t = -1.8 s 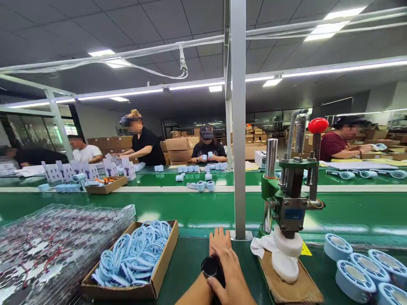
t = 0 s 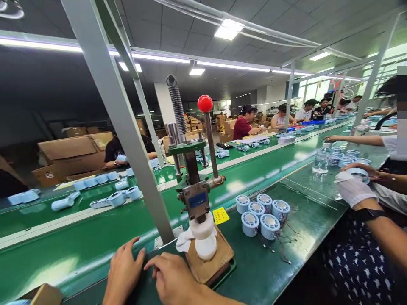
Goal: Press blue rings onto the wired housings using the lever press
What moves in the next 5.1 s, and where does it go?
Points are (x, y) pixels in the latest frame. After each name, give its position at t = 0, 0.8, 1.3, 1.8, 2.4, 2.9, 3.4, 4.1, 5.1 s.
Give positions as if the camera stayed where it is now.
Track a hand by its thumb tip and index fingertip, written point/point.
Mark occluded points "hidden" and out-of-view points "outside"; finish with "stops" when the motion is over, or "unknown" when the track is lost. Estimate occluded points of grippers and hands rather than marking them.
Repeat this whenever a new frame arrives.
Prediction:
left hand: (140, 249)/(138, 240) (137, 266)/(134, 252) (46, 256)/(33, 256) (52, 265)/(45, 262) (117, 303)/outside outside outside outside outside
right hand: (159, 278)/(142, 272) outside outside outside/(144, 304) (149, 303)/(141, 288) outside outside/(139, 303) outside outside

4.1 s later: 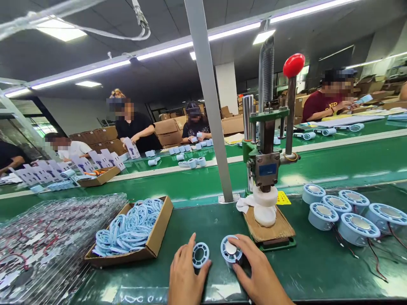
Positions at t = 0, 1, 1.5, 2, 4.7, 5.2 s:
light blue wired housing: (231, 250) (233, 251) (243, 278) (232, 246) (318, 222) (324, 225)
light blue plastic ring: (200, 254) (233, 251) (243, 276) (232, 244) (321, 214) (325, 219)
left hand: (203, 263)/(192, 237) (235, 256)/(226, 231) (244, 289)/(242, 254) (239, 242)/(232, 221) unknown
right hand: (239, 270)/(226, 245) (243, 266)/(232, 234) (257, 286)/(245, 257) (276, 190)/(258, 162) (312, 231)/(299, 214) unknown

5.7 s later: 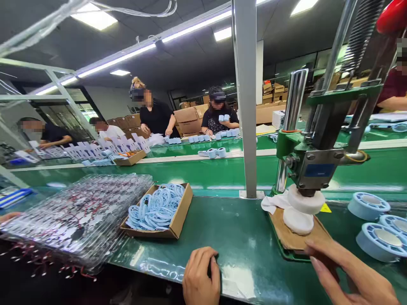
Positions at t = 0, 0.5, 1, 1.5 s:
right hand: (306, 262)/(297, 247) (283, 262)/(276, 245) (339, 292)/(334, 263) (253, 237)/(246, 222)

